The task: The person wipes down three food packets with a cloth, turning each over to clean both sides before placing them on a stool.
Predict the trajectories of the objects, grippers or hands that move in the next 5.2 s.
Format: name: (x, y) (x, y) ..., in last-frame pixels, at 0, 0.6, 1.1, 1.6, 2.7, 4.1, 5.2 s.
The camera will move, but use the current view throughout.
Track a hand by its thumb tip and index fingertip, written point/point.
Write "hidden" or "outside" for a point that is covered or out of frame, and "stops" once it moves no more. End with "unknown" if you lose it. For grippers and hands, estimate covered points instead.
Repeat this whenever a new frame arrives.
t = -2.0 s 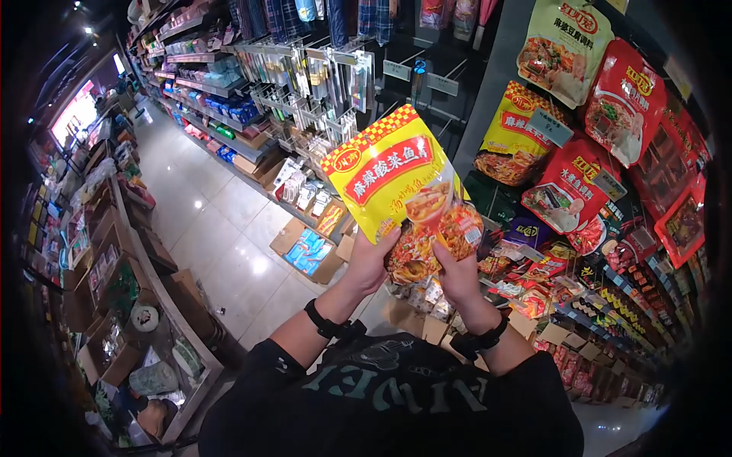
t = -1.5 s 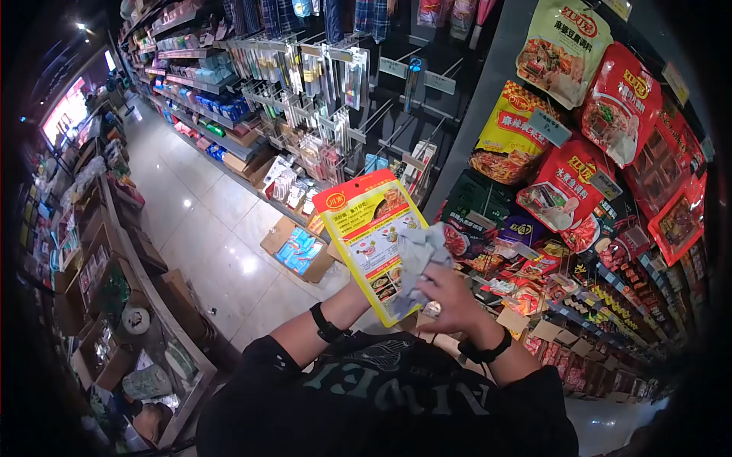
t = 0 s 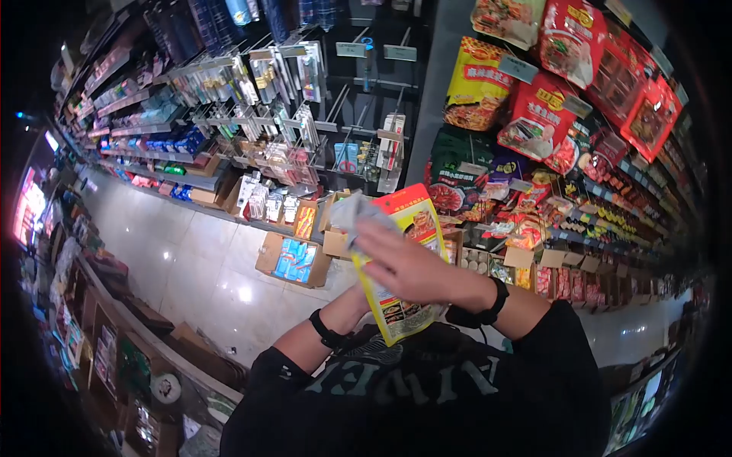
yellow seasoning packet: (403, 263) hidden hidden hidden hidden (369, 253) (455, 238)
grey cleaning cloth: (358, 217) (331, 242) (433, 209) (453, 190) (458, 214) (371, 249) (459, 238)
right hand: (371, 268)/(359, 239) (350, 272)/(346, 236) (444, 230)/(428, 208) (470, 211)/(461, 193) (461, 257)/(454, 234) (387, 259)/(366, 245) (459, 261)/(446, 247)

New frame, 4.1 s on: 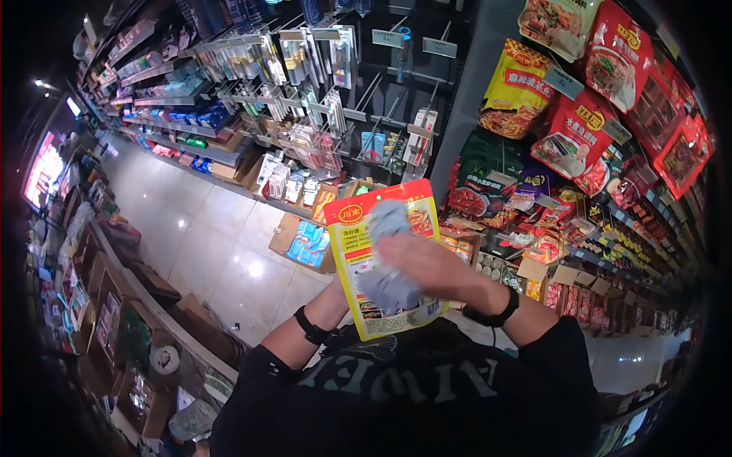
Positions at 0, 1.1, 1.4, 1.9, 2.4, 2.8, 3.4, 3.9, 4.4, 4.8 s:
yellow seasoning packet: (387, 258) (476, 252) (482, 258) (448, 267) (386, 259) (379, 251) (429, 262) (507, 274) (529, 248) (501, 216)
grey cleaning cloth: (389, 257) (481, 256) (511, 241) (493, 250) (435, 258) (392, 280) (486, 268) (545, 291) (578, 263) (559, 256)
left hand: (365, 231)/(402, 229) (457, 235)/(481, 235) (464, 235)/(486, 237) (425, 249)/(455, 245) (354, 246)/(393, 237) (352, 246)/(392, 240) (407, 253)/(443, 240) (503, 281)/(528, 275) (511, 249)/(545, 253) (483, 212)/(518, 219)
right hand: (405, 269)/(385, 253) (477, 279)/(467, 265) (521, 247)/(515, 235) (492, 274)/(484, 257) (440, 273)/(434, 259) (399, 308)/(381, 296) (492, 287)/(494, 267) (546, 314)/(549, 299) (563, 299)/(566, 281) (549, 284)/(551, 265)

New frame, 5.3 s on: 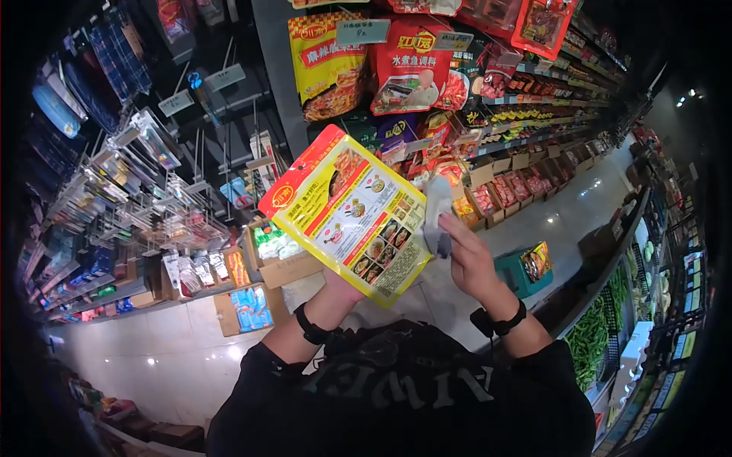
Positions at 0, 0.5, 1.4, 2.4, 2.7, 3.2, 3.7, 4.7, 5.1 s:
yellow seasoning packet: (352, 217) (406, 233) (558, 267) (575, 269) (567, 267) (552, 250) (562, 269) (543, 258) (546, 256)
grey cleaning cloth: (437, 216) (488, 241) (563, 304) (560, 287) (560, 284) (552, 266) (549, 269) (543, 276) (545, 274)
left hand: (334, 223)/(376, 207) (390, 238)/(424, 228) (546, 263)/(543, 256) (552, 204)/(551, 209) (550, 194)/(546, 203) (525, 206)/(522, 211) (528, 218)/(525, 222) (526, 225)/(522, 229) (522, 227)/(519, 231)
right hand: (449, 251)/(439, 237) (509, 252)/(501, 237) (571, 281)/(561, 277) (579, 274)/(575, 275) (571, 269)/(567, 270) (555, 253)/(550, 253) (566, 272)/(561, 273) (547, 264)/(543, 269) (552, 265)/(546, 273)

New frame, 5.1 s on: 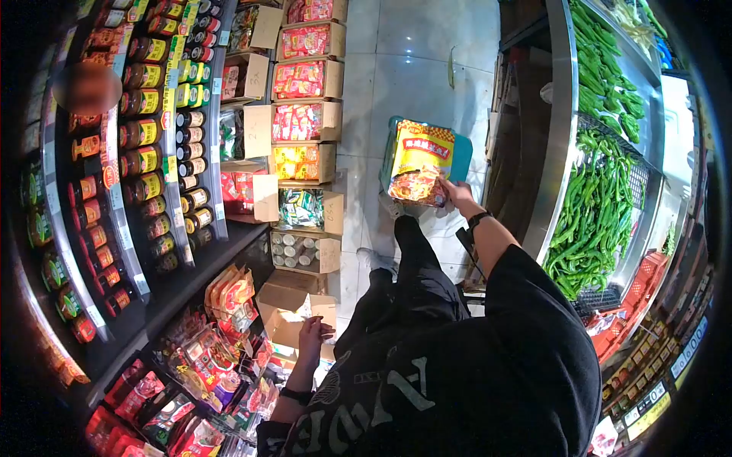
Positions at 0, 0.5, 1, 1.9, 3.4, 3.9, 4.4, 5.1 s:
yellow seasoning packet: (421, 163) (422, 152) (390, 226) (377, 380) (418, 161) (417, 159) (451, 169) (412, 198)
grey cleaning cloth: (443, 201) (440, 195) (408, 248) (456, 331) (445, 194) (446, 192) (467, 208) (467, 208)
left hand: (317, 320)/(322, 318) (321, 323)/(325, 321) (349, 280)/(352, 260) (368, 314)/(364, 278) (312, 315)/(311, 309) (313, 314)/(312, 309) (313, 315)/(311, 310) (320, 304)/(318, 297)
right hand: (440, 177)/(445, 182) (430, 180)/(435, 180) (408, 223)/(403, 211) (396, 336)/(394, 307) (433, 171)/(438, 170) (434, 170)/(438, 170) (464, 185)/(467, 184) (466, 188)/(468, 191)

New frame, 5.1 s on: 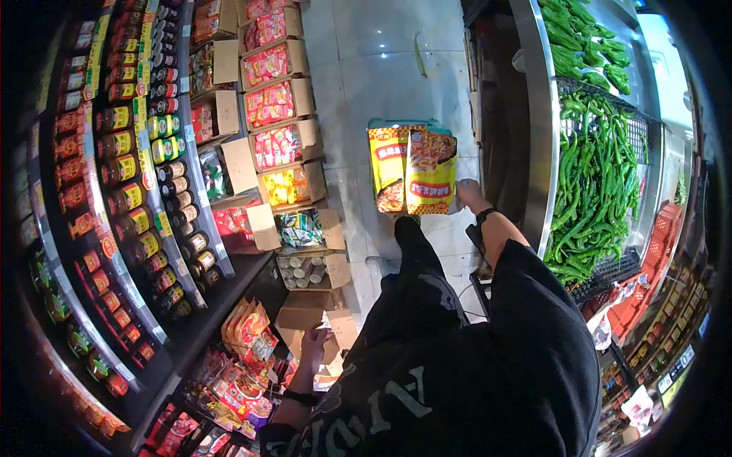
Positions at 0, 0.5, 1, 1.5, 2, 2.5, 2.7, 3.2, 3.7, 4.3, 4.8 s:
grey cleaning cloth: (460, 203) (425, 256) (385, 311) (345, 358) (338, 363) (331, 367) (329, 391) outside outside outside outside
left hand: (324, 329)/(322, 322) (296, 343)/(311, 332) (316, 427)/(316, 425) outside outside outside outside outside outside outside outside
right hand: (454, 183)/(457, 185) (431, 224)/(429, 220) (367, 294)/(364, 285) (342, 362)/(339, 354) (337, 352)/(337, 347) (329, 370)/(330, 364) (318, 392)/(318, 388) outside outside outside outside

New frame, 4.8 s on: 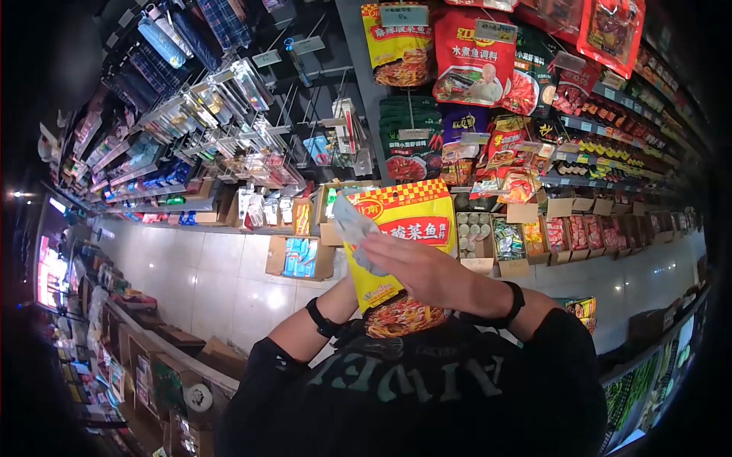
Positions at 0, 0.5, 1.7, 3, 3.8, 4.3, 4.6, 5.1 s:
yellow seasoning packet: (400, 258) (344, 239) (308, 235) (383, 241) (304, 233) (291, 217) (291, 209) (335, 210)
grey cleaning cloth: (357, 232) (292, 192) (280, 214) (393, 214) (311, 230) (298, 219) (282, 242) (315, 260)
left hand: (378, 232)/(405, 226) (329, 214)/(355, 210) (286, 210)/(316, 211) (366, 221)/(390, 214) (297, 222)/(317, 214) (288, 212)/(311, 207) (285, 209)/(310, 203) (329, 206)/(354, 196)
right hand: (400, 270)/(371, 253) (308, 229)/(290, 204) (292, 246)/(274, 222) (438, 231)/(416, 216) (305, 259)/(289, 248) (292, 255)/(276, 244) (301, 253)/(285, 235) (341, 256)/(322, 241)

